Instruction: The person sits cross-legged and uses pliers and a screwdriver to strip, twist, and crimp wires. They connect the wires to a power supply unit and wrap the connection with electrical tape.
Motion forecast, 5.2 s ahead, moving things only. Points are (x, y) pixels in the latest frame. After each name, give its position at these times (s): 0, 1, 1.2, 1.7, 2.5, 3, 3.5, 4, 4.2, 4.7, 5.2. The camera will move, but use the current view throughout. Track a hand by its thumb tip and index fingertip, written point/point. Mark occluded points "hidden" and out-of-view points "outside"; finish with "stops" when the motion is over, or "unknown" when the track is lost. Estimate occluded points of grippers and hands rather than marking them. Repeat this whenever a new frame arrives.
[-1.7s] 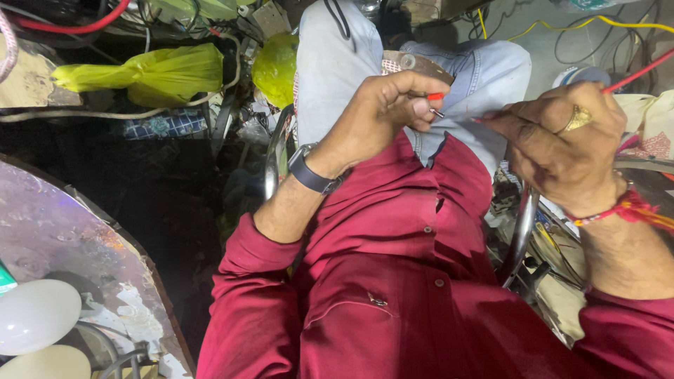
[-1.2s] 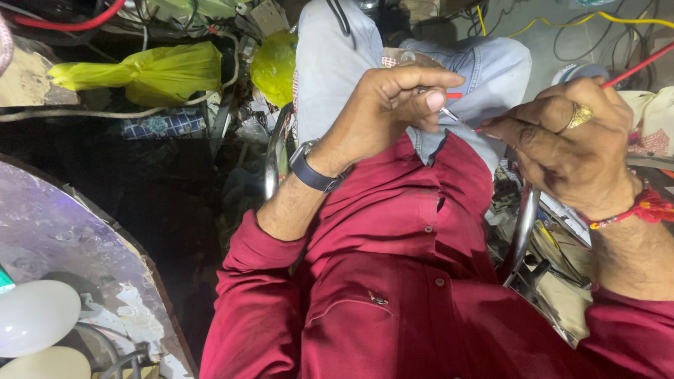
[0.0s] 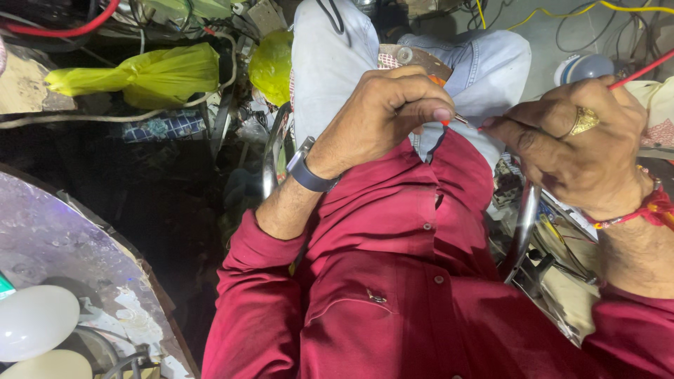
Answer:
metal alligator clip with red grip: (455, 118) (454, 126) (454, 127) (461, 127) (467, 136) (465, 134) (461, 130) (484, 117) (493, 112) (501, 96) (503, 98)
red wire: (632, 78) (630, 105) (625, 110) (624, 118) (638, 122) (646, 124) (622, 49) (621, 18) (625, 11) (642, 2) outside
left hand: (448, 111)/(450, 109) (445, 129)/(456, 112) (442, 128)/(457, 112) (450, 129)/(454, 114) (455, 132)/(463, 121) (453, 125)/(459, 118) (464, 114)/(451, 130) (478, 97)/(460, 135) (484, 89)/(477, 135) (482, 85)/(516, 95) (478, 81)/(501, 92)
right hand: (504, 144)/(484, 123) (510, 153)/(486, 139) (512, 151)/(484, 137) (518, 161)/(488, 145) (518, 148)/(489, 144) (513, 154)/(494, 151) (505, 134)/(508, 127) (523, 111)/(526, 103) (539, 108)/(538, 101) (552, 87)/(547, 92) (556, 80)/(555, 89)

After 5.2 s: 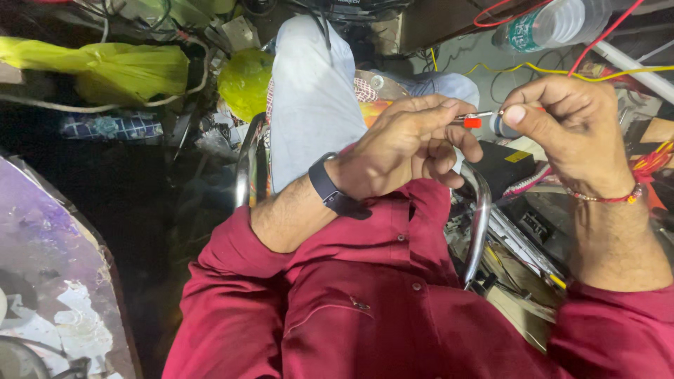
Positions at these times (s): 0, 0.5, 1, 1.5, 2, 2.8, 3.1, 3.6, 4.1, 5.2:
metal alligator clip with red grip: (472, 118) (460, 128) (450, 134) (442, 136) (436, 151) (432, 156) (425, 120) (431, 121) (440, 118) (441, 137)
red wire: (584, 53) (578, 66) (589, 84) (576, 82) (555, 90) (531, 75) (563, 75) (581, 79) (579, 78) (599, 111)
left hand: (453, 101)/(468, 114) (441, 106)/(467, 115) (451, 117)/(455, 129) (462, 145)/(466, 142) (448, 167)/(461, 160) (439, 177)/(459, 167) (446, 122)/(453, 121) (413, 99)/(429, 109) (417, 102)/(434, 109) (428, 122)/(437, 121)
right hand: (510, 109)/(509, 117) (499, 134)/(498, 132) (494, 142)/(492, 129) (491, 152)/(487, 139) (482, 166)/(472, 152) (474, 158)/(461, 145) (488, 135)/(484, 123) (479, 130)/(486, 123) (477, 130)/(487, 124) (474, 154)/(491, 148)

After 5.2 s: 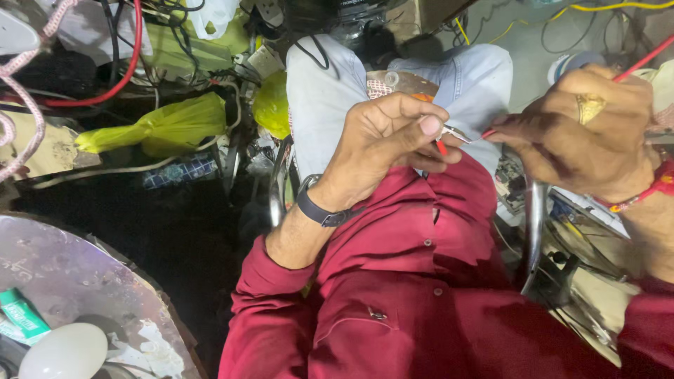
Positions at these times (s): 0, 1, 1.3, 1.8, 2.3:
metal alligator clip with red grip: (449, 134) (494, 116) (486, 114) (455, 117) (432, 121)
red wire: (637, 66) (581, 18) (593, 16) (661, 49) (621, 100)
left hand: (429, 122)/(442, 117) (463, 125)/(470, 107) (469, 130)/(471, 110) (444, 127)/(450, 106) (415, 123)/(415, 104)
right hand: (494, 142)/(510, 133) (522, 108)/(519, 101) (518, 107)/(518, 102) (505, 118)/(524, 107) (493, 130)/(482, 119)

